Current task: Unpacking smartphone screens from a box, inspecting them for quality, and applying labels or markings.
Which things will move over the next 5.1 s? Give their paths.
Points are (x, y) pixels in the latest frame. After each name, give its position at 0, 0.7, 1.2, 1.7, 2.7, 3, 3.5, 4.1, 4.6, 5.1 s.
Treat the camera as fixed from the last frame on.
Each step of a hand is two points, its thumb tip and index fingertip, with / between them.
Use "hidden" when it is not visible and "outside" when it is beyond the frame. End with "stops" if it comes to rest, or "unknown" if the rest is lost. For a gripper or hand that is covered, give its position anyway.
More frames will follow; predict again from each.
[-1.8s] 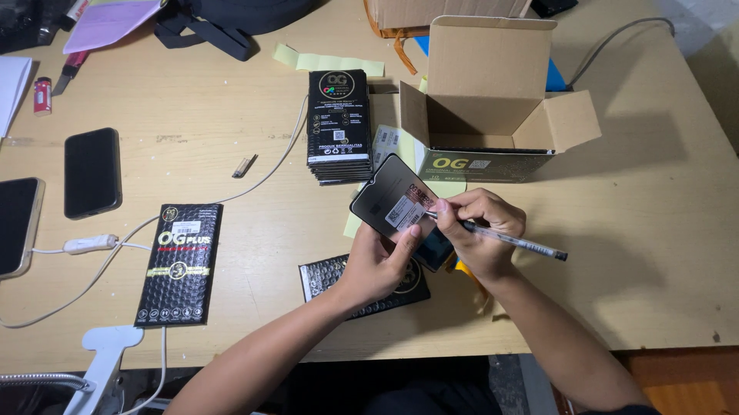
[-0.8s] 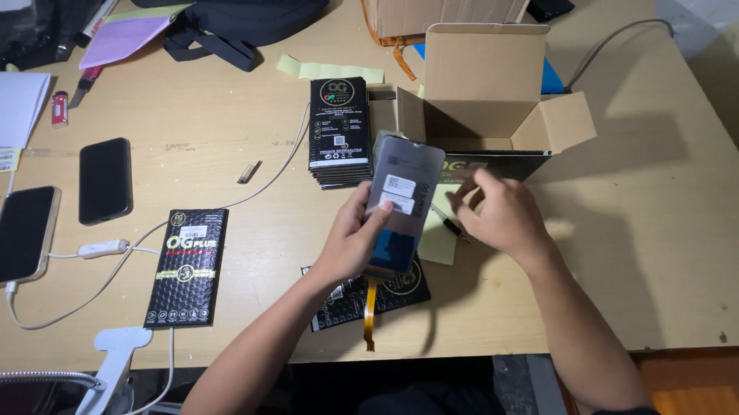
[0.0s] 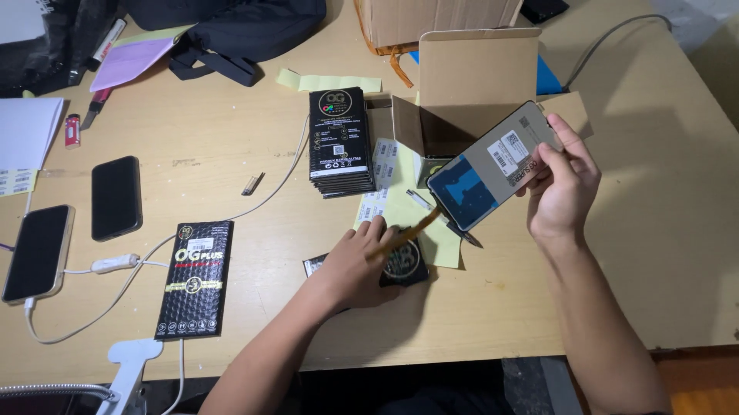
phone screen with orange flex cable: (494, 168) (475, 163) hidden hidden hidden hidden hidden hidden hidden hidden
black OG bubble pouch: (369, 270) (377, 224) (379, 219) (432, 192) (470, 151) (473, 161) stops
black OG bubble pouch: (339, 130) (339, 130) (339, 130) (339, 130) (299, 125) (306, 119) (422, 199) (391, 232) (399, 236) (381, 262)
phone screen with orange flex cable: hidden hidden hidden hidden hidden hidden hidden hidden (505, 165) (443, 227)
left hand: (399, 294)/(396, 236) (408, 245)/(380, 165) (406, 235)/(367, 164) (341, 217)/(325, 151) (257, 163)/(250, 152) (258, 166)/(253, 157) (367, 209)/(373, 185) (410, 257)/(416, 191) (439, 277)/(408, 207) (408, 241)/(422, 222)
right hand: (544, 147)/(553, 118) (539, 151)/(560, 119) (415, 226)/(420, 177) (457, 202)/(459, 200) (529, 141)/(498, 130) (509, 153)/(484, 139) (476, 178)/(474, 148) (442, 222)/(433, 213) (586, 129)/(566, 164) (486, 172)/(471, 198)

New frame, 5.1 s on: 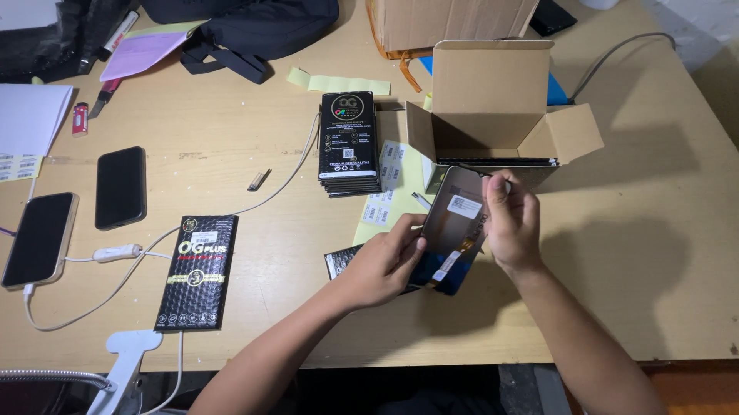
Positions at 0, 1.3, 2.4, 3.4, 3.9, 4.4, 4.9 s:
phone screen with orange flex cable: (454, 231) (447, 175) (521, 130) (456, 162) (406, 235) (378, 203) (416, 176)
clear printed protective film: hidden hidden hidden hidden hidden (378, 203) (416, 176)
left hand: (419, 243)/(433, 225) (429, 239)/(451, 255) (442, 259)/(444, 219) (428, 258)/(437, 256) (429, 273)/(432, 267) (312, 204)/(304, 203) (392, 207)/(370, 162)
right hand: (498, 178)/(482, 203) (447, 194)/(443, 201) (512, 160)/(509, 168) (455, 209)/(454, 215) (438, 236)/(421, 269) (430, 233)/(437, 186) (484, 174)/(490, 173)

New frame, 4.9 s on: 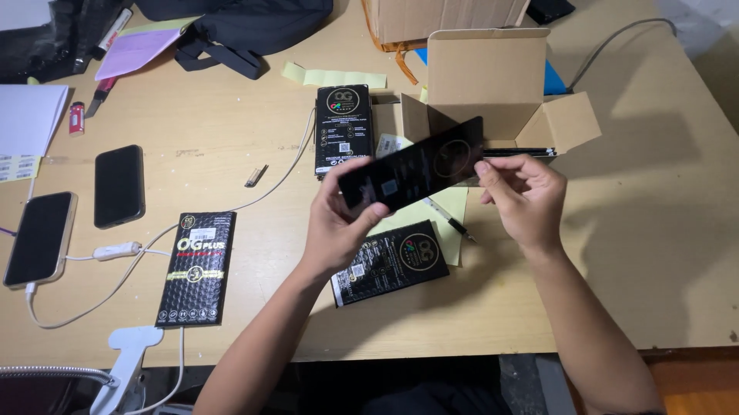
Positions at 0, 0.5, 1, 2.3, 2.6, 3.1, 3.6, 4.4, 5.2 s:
phone screen with orange flex cable: (411, 168) (399, 161) (398, 158) (414, 210) (413, 231) (407, 226) (417, 199) (425, 178) (434, 198)
clear printed protective film: (411, 168) (383, 231) (409, 215) (416, 207) (415, 210) (409, 203) (431, 190) (425, 178) (434, 198)
left hand: (387, 200)/(363, 155) (378, 198)/(371, 183) (375, 214)/(371, 184) (370, 213)/(378, 217) (361, 220)/(373, 223) (354, 181)/(368, 203) (364, 193)/(387, 193) (377, 190)/(401, 162) (362, 190)/(396, 177)
right hand: (480, 165)/(486, 164) (407, 275)/(413, 282) (493, 199)/(497, 197) (496, 194)/(498, 203) (503, 189)/(501, 197) (499, 191)/(500, 202) (513, 185)/(517, 190) (404, 244)/(398, 213) (481, 191)/(481, 174)

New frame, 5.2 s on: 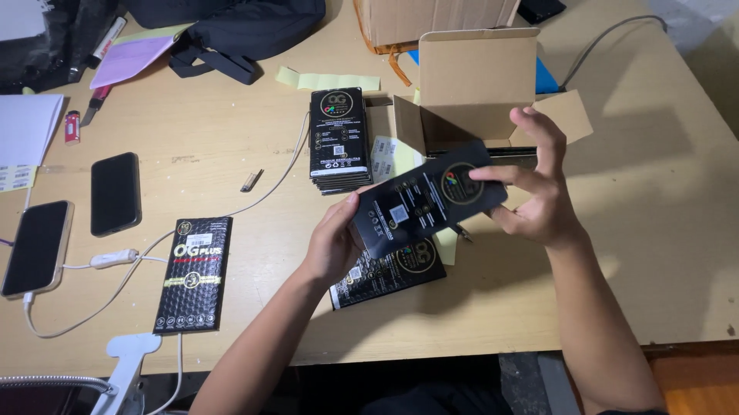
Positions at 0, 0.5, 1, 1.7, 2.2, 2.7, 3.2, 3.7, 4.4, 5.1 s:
clear pen with black grip: (457, 229) (457, 229) hidden hidden hidden hidden hidden hidden (449, 209) (493, 201)
phone screen with orange flex cable: (427, 199) (445, 225) (307, 132) (312, 140) (324, 144) (407, 199) (411, 202) (425, 214) (390, 189) (367, 198)
small white barcode sticker: hidden hidden hidden hidden (391, 226) (415, 199) (407, 200) (423, 210) (387, 183) (363, 190)
left hand: (355, 193)/(389, 179) (415, 248)/(425, 253) (314, 166)/(305, 134) (321, 169)/(314, 143) (337, 173)/(327, 154) (411, 227)/(402, 208) (410, 237)/(403, 225) (421, 245)/(411, 235) (393, 214)/(383, 189) (343, 188)/(361, 176)
right hand: (474, 191)/(473, 174) (473, 190)/(468, 191) (384, 216)/(379, 206) (377, 198)/(380, 192) (390, 227)/(399, 214) (416, 200)/(430, 198) (413, 193)/(446, 179) (415, 220)/(435, 201) (457, 197)/(445, 200) (444, 198)/(443, 194)

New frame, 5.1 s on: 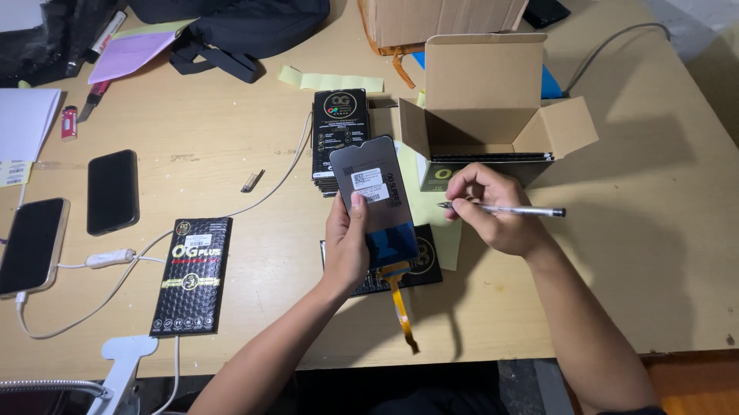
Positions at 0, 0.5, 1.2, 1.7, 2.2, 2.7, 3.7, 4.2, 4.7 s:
clear pen with black grip: (503, 209) (481, 238) (479, 236) (479, 237) (480, 236) (479, 236) (473, 226) (470, 220) (470, 220)
black OG bubble pouch: (383, 265) (383, 265) (383, 265) (383, 265) (383, 265) (383, 265) (408, 258) (399, 234) (371, 219)
phone screen with orange flex cable: (375, 203) (402, 218) (402, 221) (400, 221) (400, 222) (399, 220) (454, 227) (484, 157) (415, 174)
small white barcode sticker: (372, 195) (400, 213) (401, 219) (399, 219) (400, 218) (399, 216) (451, 212) (497, 144) (411, 180)
left hand: (352, 193)/(370, 180) (397, 217)/(403, 211) (398, 230)/(398, 216) (399, 228)/(399, 219) (399, 230)/(399, 224) (395, 228)/(397, 224) (424, 249)/(423, 211) (419, 263)/(407, 192) (412, 226)/(373, 163)
right hand: (453, 204)/(452, 199) (415, 212)/(435, 224) (426, 204)/(444, 230) (428, 203)/(446, 230) (429, 203)/(449, 231) (425, 200)/(445, 229) (479, 182)/(465, 153) (533, 139)/(542, 110) (427, 210)/(444, 156)

